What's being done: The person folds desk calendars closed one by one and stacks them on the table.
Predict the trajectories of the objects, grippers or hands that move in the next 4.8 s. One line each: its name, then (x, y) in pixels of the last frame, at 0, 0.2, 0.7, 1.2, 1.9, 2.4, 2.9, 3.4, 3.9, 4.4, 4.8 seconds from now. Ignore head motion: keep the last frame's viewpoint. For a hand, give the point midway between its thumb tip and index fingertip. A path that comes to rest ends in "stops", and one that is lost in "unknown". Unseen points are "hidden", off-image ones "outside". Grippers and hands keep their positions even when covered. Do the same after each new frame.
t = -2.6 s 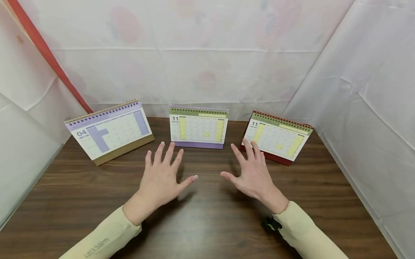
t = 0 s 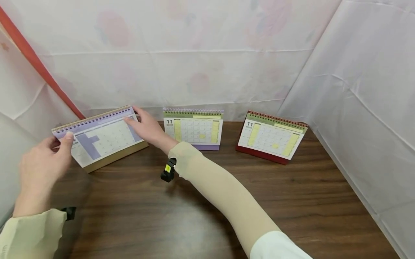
white desk calendar with tan base: (102, 139) (102, 139) (102, 139) (101, 140) (101, 140) (97, 140) (96, 139) (96, 141) (95, 140) (93, 146) (96, 147)
left hand: (55, 137) (50, 135) (53, 134) (55, 133) (44, 128) (35, 128) (32, 130) (32, 135) (34, 139) (31, 143) (41, 148)
right hand: (121, 110) (122, 110) (123, 110) (120, 108) (120, 106) (117, 107) (116, 109) (119, 111) (121, 111) (125, 113) (125, 121)

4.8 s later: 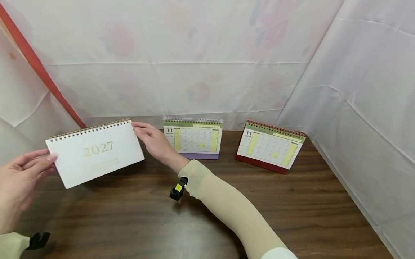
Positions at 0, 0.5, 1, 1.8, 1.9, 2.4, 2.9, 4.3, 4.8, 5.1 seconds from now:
white desk calendar with tan base: (97, 153) (98, 150) (98, 149) (98, 145) (100, 146) (122, 154) (165, 161) (198, 168) stops
left hand: (43, 154) (55, 157) (53, 155) (49, 150) (49, 149) (74, 156) (123, 157) (161, 168) (161, 173) (160, 171)
right hand: (126, 128) (129, 132) (126, 133) (128, 131) (129, 132) (154, 145) (197, 157) (223, 167) (224, 176) (225, 175)

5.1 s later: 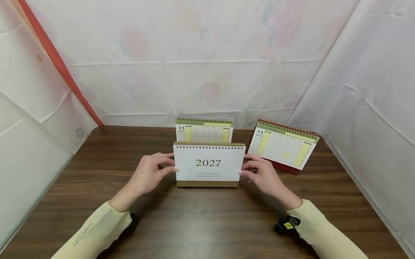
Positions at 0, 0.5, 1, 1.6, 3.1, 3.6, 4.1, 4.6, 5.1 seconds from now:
white desk calendar with tan base: (208, 165) (208, 163) (208, 172) (208, 188) stops
left hand: (171, 168) (170, 163) (172, 167) (173, 178) (173, 184) (182, 204) (185, 209) unknown
right hand: (235, 173) (234, 170) (233, 169) (231, 177) (232, 184) (225, 198) (222, 211) (222, 211) (224, 200)

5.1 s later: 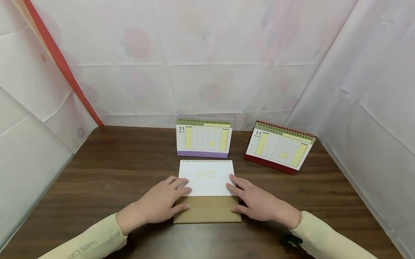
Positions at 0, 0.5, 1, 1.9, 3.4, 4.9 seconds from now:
white desk calendar with tan base: (207, 190) (206, 190) (207, 189) (209, 189) (172, 191) (126, 191)
left hand: (184, 200) (172, 186) (174, 183) (174, 182) (135, 179) unknown
right hand: (224, 199) (228, 198) (228, 200) (231, 181) (195, 178) (150, 183)

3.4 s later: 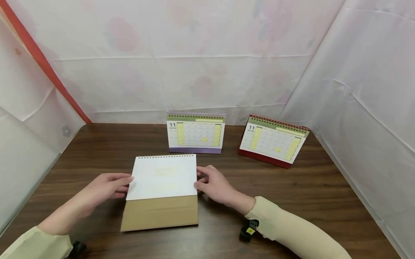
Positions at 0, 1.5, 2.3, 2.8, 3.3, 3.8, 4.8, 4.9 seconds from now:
white desk calendar with tan base: (163, 191) (114, 192) stops
right hand: (188, 175) (141, 183) (173, 153) (217, 119) (222, 119) stops

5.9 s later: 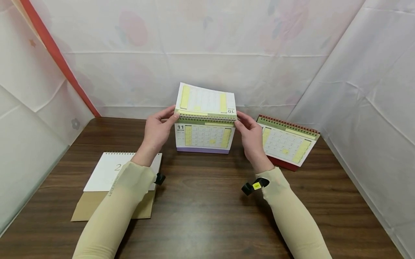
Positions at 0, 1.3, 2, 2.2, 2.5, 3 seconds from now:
left hand: (172, 109) (168, 114) (167, 115) (169, 118) (170, 121) (173, 124)
right hand: (231, 116) (232, 120) (231, 119) (229, 121) (229, 123) (226, 127)

